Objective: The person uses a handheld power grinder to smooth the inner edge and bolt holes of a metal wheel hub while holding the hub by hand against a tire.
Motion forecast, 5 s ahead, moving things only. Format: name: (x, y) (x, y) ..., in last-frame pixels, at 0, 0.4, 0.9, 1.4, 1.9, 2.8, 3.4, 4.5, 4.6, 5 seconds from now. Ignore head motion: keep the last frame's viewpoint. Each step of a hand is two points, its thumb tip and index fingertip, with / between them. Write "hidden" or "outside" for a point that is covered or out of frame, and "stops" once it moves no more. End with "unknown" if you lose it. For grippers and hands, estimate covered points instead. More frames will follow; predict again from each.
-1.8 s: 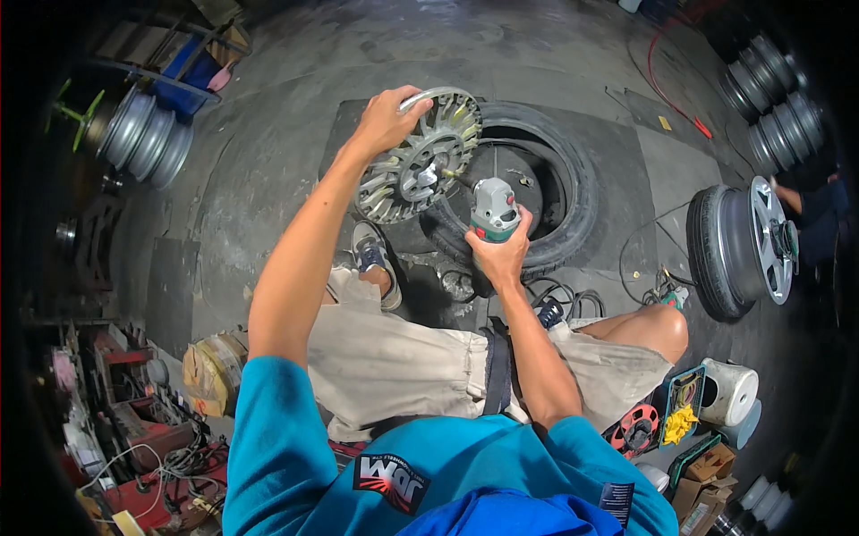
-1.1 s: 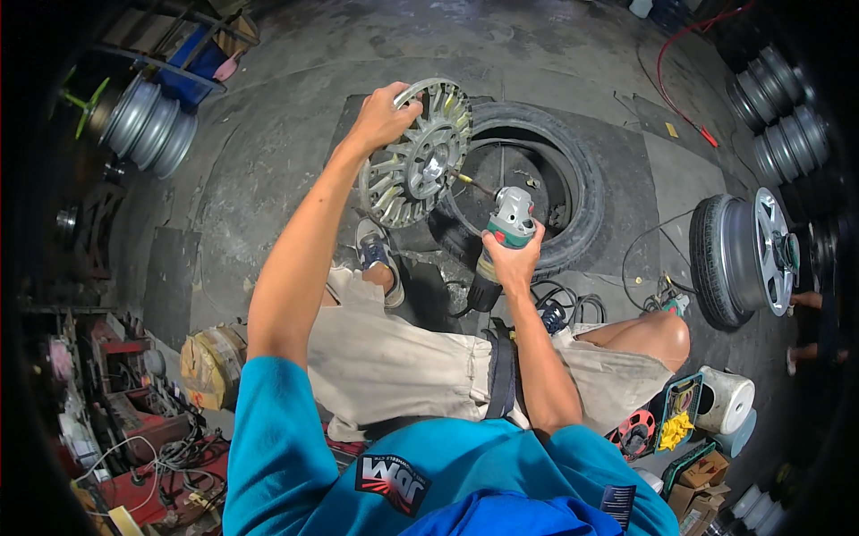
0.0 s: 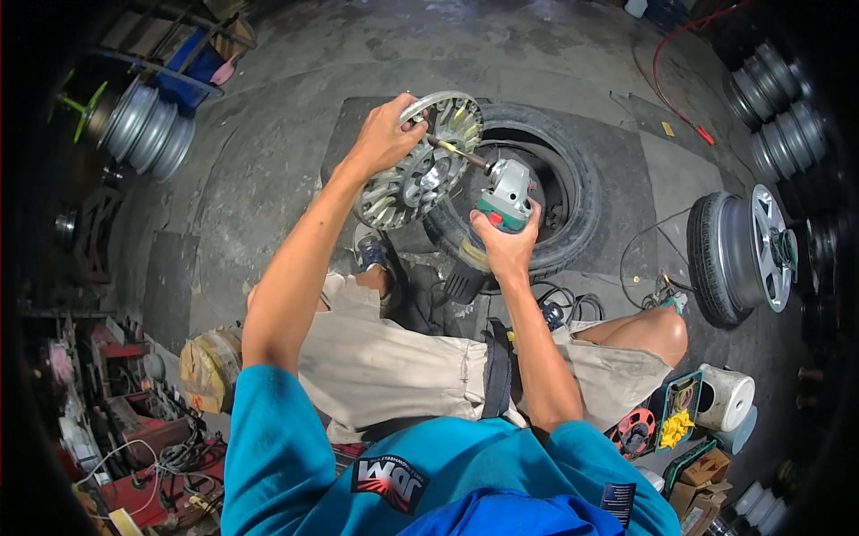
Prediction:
green and silver power grinder: (499, 214) (504, 215) (500, 219) (492, 224) (496, 213) (483, 221) (486, 229) (496, 226) (500, 223) (503, 214)
left hand: (427, 122)/(421, 110) (425, 124)/(420, 113) (424, 124)/(419, 112) (422, 120)/(415, 107) (423, 109)/(414, 105) (418, 102)/(411, 98) (416, 103)/(410, 100) (420, 105)/(413, 101) stops
right hand: (476, 212)/(520, 194) (481, 212)/(518, 198) (474, 220)/(514, 198) (466, 228)/(507, 198) (473, 215)/(515, 189) (459, 223)/(503, 196) (463, 227)/(503, 207) (470, 225)/(507, 204) (473, 223)/(511, 202) (474, 216)/(516, 197)

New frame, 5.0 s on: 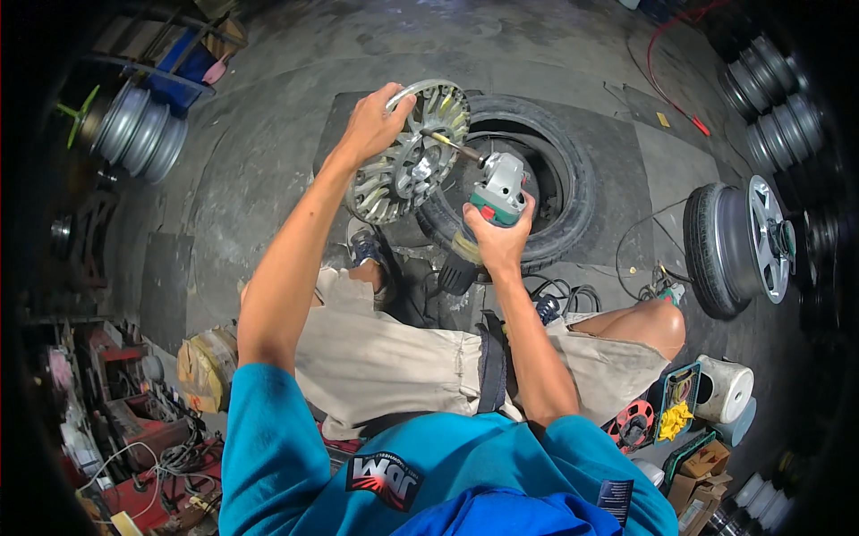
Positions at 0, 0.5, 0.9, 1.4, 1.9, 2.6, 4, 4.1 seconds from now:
spoked metal wheel hub: (409, 154) (400, 152) (399, 151) (400, 151) (405, 153) (405, 151) (392, 151) (390, 151)
green and silver power grinder: (494, 206) (475, 225) (466, 237) (468, 234) (476, 230) (478, 224) (450, 236) (452, 237)
left hand: (412, 99)/(405, 95) (395, 93)/(389, 93) (395, 92)/(389, 91) (397, 94)/(390, 92) (405, 93)/(398, 90) (410, 93)/(401, 90) (374, 88)/(367, 91) (372, 88)/(365, 91)
right hand: (465, 209)/(507, 189) (451, 231)/(488, 204) (444, 240)/(480, 216) (445, 239)/(481, 217) (452, 232)/(494, 202) (457, 231)/(494, 200) (431, 232)/(463, 220) (431, 235)/(466, 221)

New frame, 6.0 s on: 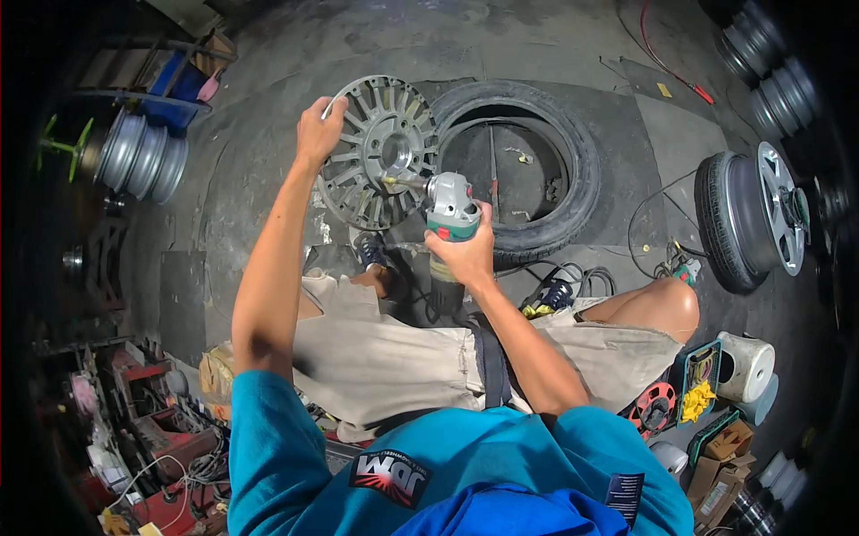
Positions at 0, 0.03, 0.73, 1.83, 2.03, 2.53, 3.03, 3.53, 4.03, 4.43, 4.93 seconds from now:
spoked metal wheel hub: (380, 153) (382, 152) (395, 147) (398, 149) (399, 153) (398, 142) stops
green and silver power grinder: (452, 225) (454, 222) (472, 218) (481, 230) (492, 227) (486, 229) (462, 232) (473, 222) (474, 224) (474, 226) (474, 217)
left hand: (343, 99)/(338, 104) (349, 97)/(344, 102) (380, 109)/(379, 92) (374, 175)/(373, 145) (384, 159)/(382, 131) (386, 89)/(384, 83) (368, 92)/(365, 85) (375, 88)/(371, 79) stops
right hand: (429, 232)/(465, 203) (431, 229)/(467, 201) (447, 226)/(485, 198) (471, 223)/(479, 218) (483, 215)/(484, 215) (472, 223)/(491, 213) (440, 225)/(472, 215) (445, 222)/(489, 200) (445, 226)/(487, 200) (446, 224)/(488, 204) (446, 214)/(489, 194)

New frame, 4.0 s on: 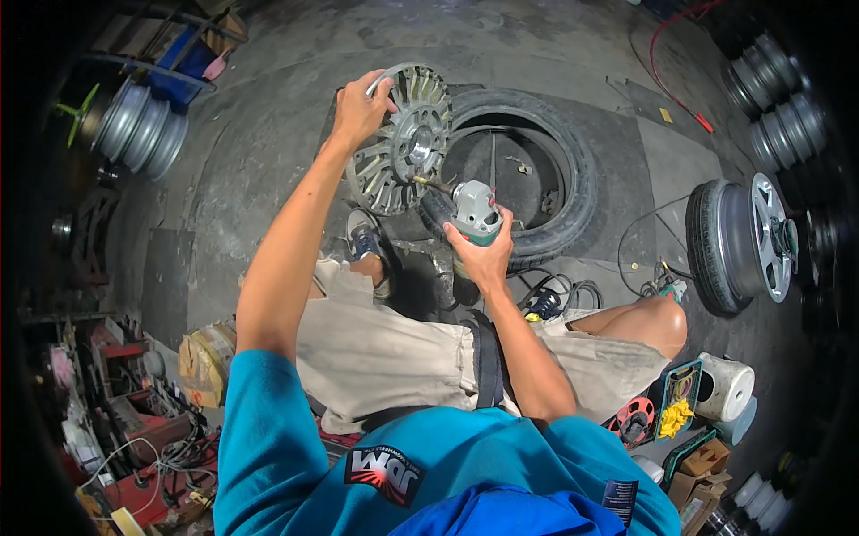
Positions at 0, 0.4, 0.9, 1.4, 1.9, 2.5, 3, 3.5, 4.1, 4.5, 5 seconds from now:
left hand: (393, 81)/(386, 72) (388, 80)/(381, 73) (390, 79)/(387, 73) (391, 78)/(391, 74) (391, 78)/(391, 73) (394, 81)/(394, 76) (391, 82)/(391, 76) (382, 79)/(381, 75) (385, 81)/(377, 79) (372, 84)/(366, 81) (367, 84)/(358, 80)
right hand: (447, 225)/(489, 204) (448, 223)/(489, 208) (449, 214)/(491, 199) (448, 218)/(485, 204) (454, 216)/(489, 203) (444, 207)/(492, 189) (452, 202)/(490, 192) (451, 216)/(488, 205) (450, 222)/(481, 210) (437, 220)/(469, 216) (441, 208)/(483, 194)

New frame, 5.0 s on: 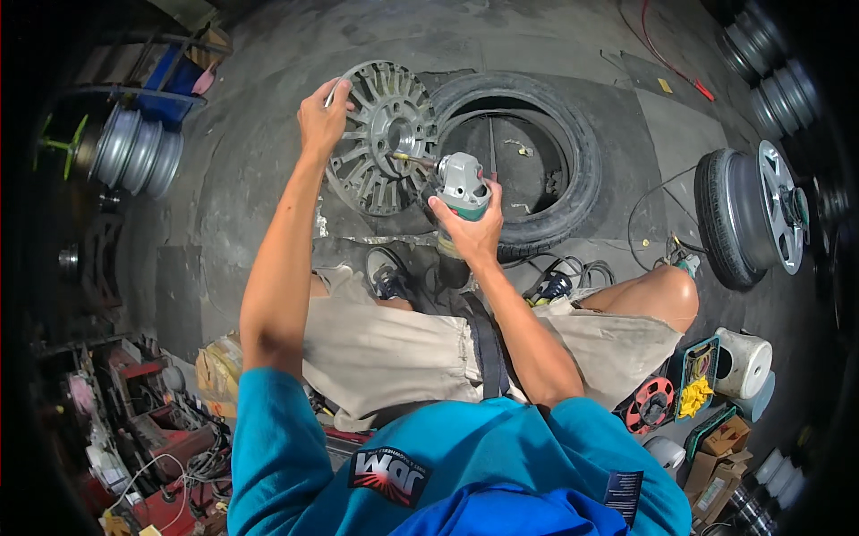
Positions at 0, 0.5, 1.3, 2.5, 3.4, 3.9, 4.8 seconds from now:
spoked metal wheel hub: (381, 138) (385, 137) (391, 135) (388, 135) (396, 134) stops
green and silver power grinder: (463, 201) (471, 213) (462, 218) (485, 216) (478, 213) (494, 201) (493, 208)
left hand: (346, 82)/(339, 80) (358, 80)/(350, 78) (368, 84)/(362, 79) (365, 79)/(359, 76) (380, 77)/(372, 71) (385, 77)/(376, 72) (392, 75)/(385, 67)
right hand: (435, 200)/(478, 181) (445, 211)/(485, 196) (439, 215)/(474, 201) (457, 213)/(498, 198) (453, 208)/(491, 198) (473, 193)/(511, 189) (471, 198)/(504, 196)

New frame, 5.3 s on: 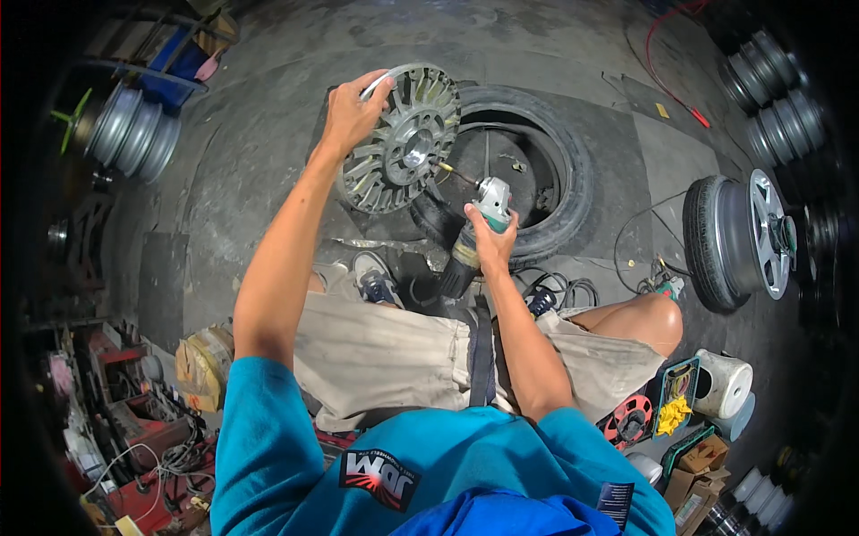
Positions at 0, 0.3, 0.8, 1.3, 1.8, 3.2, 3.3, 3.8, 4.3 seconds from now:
green and silver power grinder: (486, 221) (471, 230) (472, 230) (480, 217) (483, 220) (474, 219) (472, 221) (471, 217) (462, 223)
left hand: (393, 81)/(385, 73) (387, 80)/(379, 72) (390, 82)/(382, 75) (391, 94)/(386, 82) (390, 125)/(382, 96) (360, 150)/(362, 119) (359, 149)/(360, 120) stops
right hand: (465, 209)/(498, 209) (457, 216)/(486, 216) (456, 217)/(484, 218) (463, 205)/(492, 204) (463, 207)/(497, 206) (451, 208)/(489, 200) (449, 211)/(485, 203) (450, 208)/(486, 200) (446, 211)/(475, 206)

